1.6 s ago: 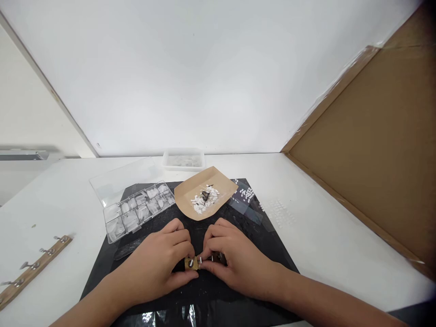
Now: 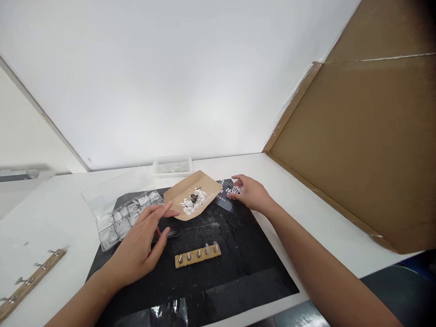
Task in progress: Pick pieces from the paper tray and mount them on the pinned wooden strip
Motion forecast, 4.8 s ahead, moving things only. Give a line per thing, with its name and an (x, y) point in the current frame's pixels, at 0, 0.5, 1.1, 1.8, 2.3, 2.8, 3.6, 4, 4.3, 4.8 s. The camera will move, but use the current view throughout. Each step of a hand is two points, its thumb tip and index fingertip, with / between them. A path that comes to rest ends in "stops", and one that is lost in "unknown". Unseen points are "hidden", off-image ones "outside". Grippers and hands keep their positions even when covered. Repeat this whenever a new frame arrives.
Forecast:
clear sheet of white adhesive tabs: (230, 193) (233, 188) (210, 197) (189, 228) (189, 229) (182, 244) (183, 252) (181, 247) (181, 246) (185, 243)
left hand: (166, 230)/(173, 202) (167, 233)/(178, 221) (159, 227)/(159, 197) (179, 243)/(181, 233) (177, 244)/(180, 235) (183, 251)/(187, 247) (181, 241)/(178, 226) (182, 237)/(177, 229) (182, 239)/(178, 231) (183, 237)/(165, 211)
right hand: (229, 195)/(232, 179) (236, 178)/(240, 171) (222, 185)/(228, 178) (200, 218)/(210, 207) (199, 222)/(208, 206) (193, 238)/(202, 223) (193, 239)/(201, 228) (193, 239)/(198, 228) (194, 236)/(196, 226) (193, 233)/(188, 233)

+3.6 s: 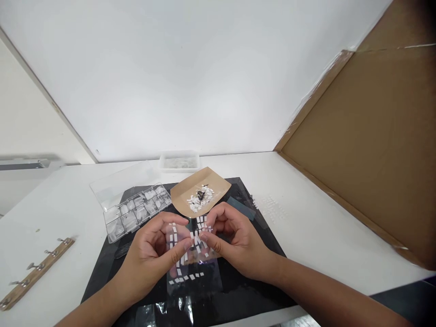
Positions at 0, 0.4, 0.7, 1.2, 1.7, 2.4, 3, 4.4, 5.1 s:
clear sheet of white adhesive tabs: (192, 253) (189, 247) (189, 245) (193, 242) (192, 243) (193, 245) (191, 250) (135, 254) (135, 254)
small white adhesive tab: hidden hidden hidden hidden hidden hidden hidden (204, 237) (197, 251)
left hand: (189, 239)/(186, 224) (190, 235)/(185, 226) (190, 238)/(185, 229) (191, 236)/(173, 207) (193, 245)/(185, 233) (193, 257)/(195, 247) (189, 239)/(188, 237) (157, 232)/(156, 225) (193, 263)/(195, 250)
right hand: (202, 239)/(211, 227) (202, 239)/(207, 227) (203, 236)/(205, 225) (201, 233)/(196, 232) (201, 241)/(194, 239) (203, 249)/(200, 245) (202, 242)/(198, 243) (207, 236)/(209, 240) (200, 250)/(200, 252)

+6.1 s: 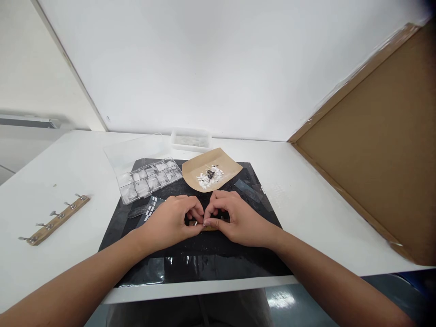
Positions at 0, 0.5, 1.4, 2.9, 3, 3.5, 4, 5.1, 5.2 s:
clear sheet of white adhesive tabs: (150, 214) (150, 214) hidden (164, 224) (169, 224) (186, 235) (189, 236) (197, 222) (196, 221)
left hand: (201, 224)/(203, 220) (200, 223)/(199, 221) (202, 234)/(196, 215) (176, 209)/(172, 210) (180, 211)/(176, 211) (196, 209)/(189, 202) (197, 226)/(196, 210) (201, 216)/(198, 205) (202, 215)/(199, 204)
right hand: (207, 221)/(207, 221) (203, 223)/(206, 222) (207, 208)/(210, 209) (208, 201)/(207, 205) (205, 207)/(204, 205) (201, 216)/(206, 196) (206, 218)/(220, 209) (209, 212)/(208, 206) (209, 211)/(207, 206)

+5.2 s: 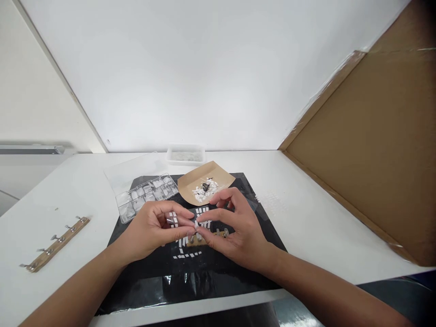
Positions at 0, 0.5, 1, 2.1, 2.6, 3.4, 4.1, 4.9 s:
clear sheet of white adhesive tabs: (190, 236) (191, 238) (191, 236) (194, 243) (167, 235) (154, 236) hidden hidden
small white adhesive tab: hidden hidden hidden (203, 220) (211, 207) (212, 232) stops
left hand: (195, 230)/(193, 219) (197, 223)/(196, 220) (192, 218)/(193, 214) (195, 220)/(195, 214) (178, 219)/(178, 208) (173, 217)/(172, 215) (184, 231)/(189, 230) (183, 237)/(189, 231)
right hand: (202, 225)/(200, 220) (202, 228)/(200, 226) (206, 226)/(199, 226) (206, 222)/(206, 224) (215, 208)/(217, 209) (214, 232)/(217, 235) stops

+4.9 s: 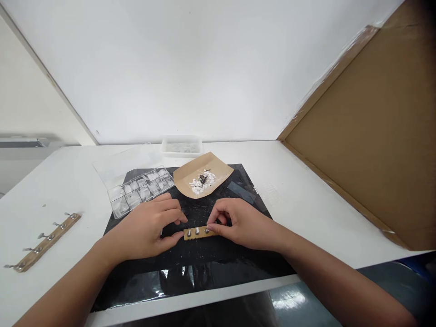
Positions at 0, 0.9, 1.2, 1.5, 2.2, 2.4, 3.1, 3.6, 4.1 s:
clear sheet of white adhesive tabs: hidden hidden hidden (145, 236) (145, 237) (149, 234) (180, 247) (184, 238) (182, 240)
left hand: (179, 231)/(185, 225) (177, 230)/(185, 224) (174, 227)/(183, 222) (162, 221)/(168, 215) (163, 216)/(161, 214) (164, 213)/(162, 215) (189, 225)/(182, 225) (192, 230)/(191, 223) (195, 222)/(189, 219)
right hand: (210, 226)/(212, 228) (210, 229)/(212, 230) (209, 230)/(211, 229) (208, 225)/(211, 227) (212, 205)/(216, 212) (209, 208)/(213, 214) (194, 236)/(197, 232) (198, 231)/(202, 230) (201, 222)/(203, 217)

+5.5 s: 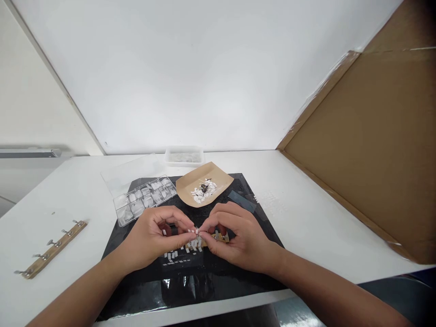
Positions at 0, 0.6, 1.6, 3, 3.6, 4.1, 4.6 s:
wooden strip with five metal pins: (207, 239) (207, 239) (206, 240) (214, 233) stops
clear sheet of white adhesive tabs: (182, 246) (160, 248) (153, 249) stops
small white adhesive tab: (198, 240) (198, 240) (199, 240) (209, 240) hidden hidden hidden
small white adhesive tab: (198, 232) (199, 230) (201, 237) (204, 245) stops
left hand: (197, 235)/(192, 230) (176, 226)/(176, 222) (185, 247)/(190, 241) (201, 248)/(201, 252) stops
right hand: (203, 234)/(203, 234) (204, 230)/(205, 232) (208, 239)/(211, 243) (215, 244)/(217, 251) (212, 244)/(219, 254) (210, 243)/(216, 252) (209, 244)/(214, 252)

